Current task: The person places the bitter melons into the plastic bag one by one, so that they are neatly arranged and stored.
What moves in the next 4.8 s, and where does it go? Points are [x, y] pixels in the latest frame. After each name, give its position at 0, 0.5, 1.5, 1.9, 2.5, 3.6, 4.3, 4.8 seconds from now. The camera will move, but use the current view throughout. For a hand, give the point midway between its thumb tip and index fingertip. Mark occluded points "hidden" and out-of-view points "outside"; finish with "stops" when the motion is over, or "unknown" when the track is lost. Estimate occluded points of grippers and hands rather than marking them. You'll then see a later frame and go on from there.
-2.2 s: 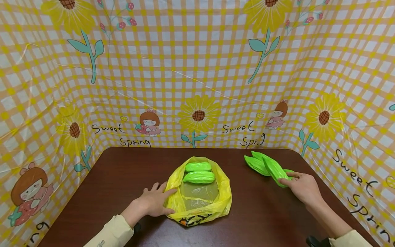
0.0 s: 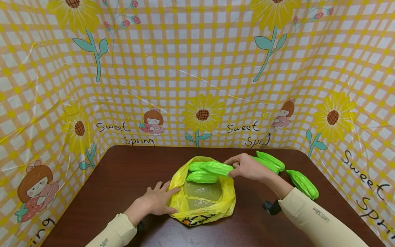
green bitter melon: [217, 169] [209, 173] [204, 186] [204, 186] [204, 186] [205, 191] [204, 188] [204, 188]
right hand: [235, 169] [227, 173] [221, 183] stops

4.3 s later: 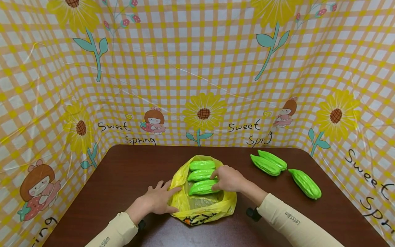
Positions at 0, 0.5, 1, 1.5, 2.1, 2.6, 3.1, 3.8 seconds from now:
right hand: [221, 183] [221, 183] [221, 183] [227, 177] [245, 169] [262, 168] [280, 168] [299, 172]

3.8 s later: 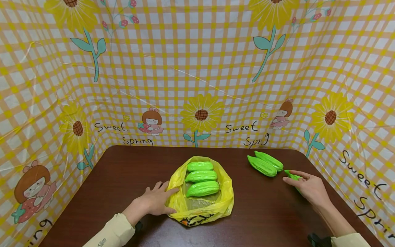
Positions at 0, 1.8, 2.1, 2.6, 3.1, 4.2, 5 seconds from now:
green bitter melon: [298, 181] [298, 184] [298, 184] [297, 184] [297, 183] [284, 171] [264, 166]
right hand: [295, 173] [314, 185] [314, 185] [313, 185] [313, 183] [301, 171] [281, 168]

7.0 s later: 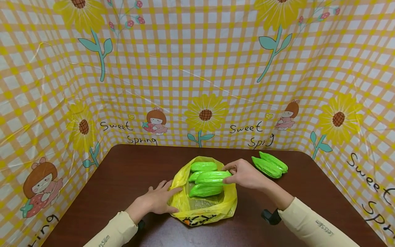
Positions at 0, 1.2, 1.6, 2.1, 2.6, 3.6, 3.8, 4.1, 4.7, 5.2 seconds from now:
green bitter melon: [214, 178] [204, 197] [205, 200] stops
right hand: [231, 176] [220, 193] [222, 196] [224, 197] [226, 197] [230, 183] [235, 178] [242, 172] [259, 161] [270, 159]

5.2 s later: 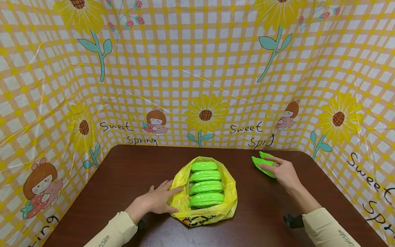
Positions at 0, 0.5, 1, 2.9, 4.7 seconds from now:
green bitter melon: [266, 167] [266, 168] [267, 168] [257, 165] [217, 157]
right hand: [270, 159] [277, 160] [280, 163] [272, 166] [234, 155]

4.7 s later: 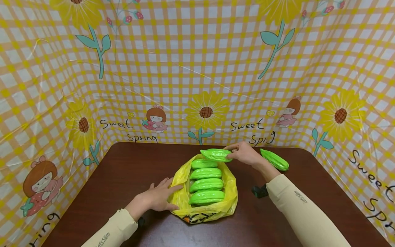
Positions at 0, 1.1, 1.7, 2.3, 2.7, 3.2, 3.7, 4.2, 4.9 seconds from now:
green bitter melon: [217, 155] [205, 162] stops
right hand: [235, 153] [222, 158] [223, 157] [226, 155] [233, 151] [247, 148] [263, 147] [276, 148] [287, 154]

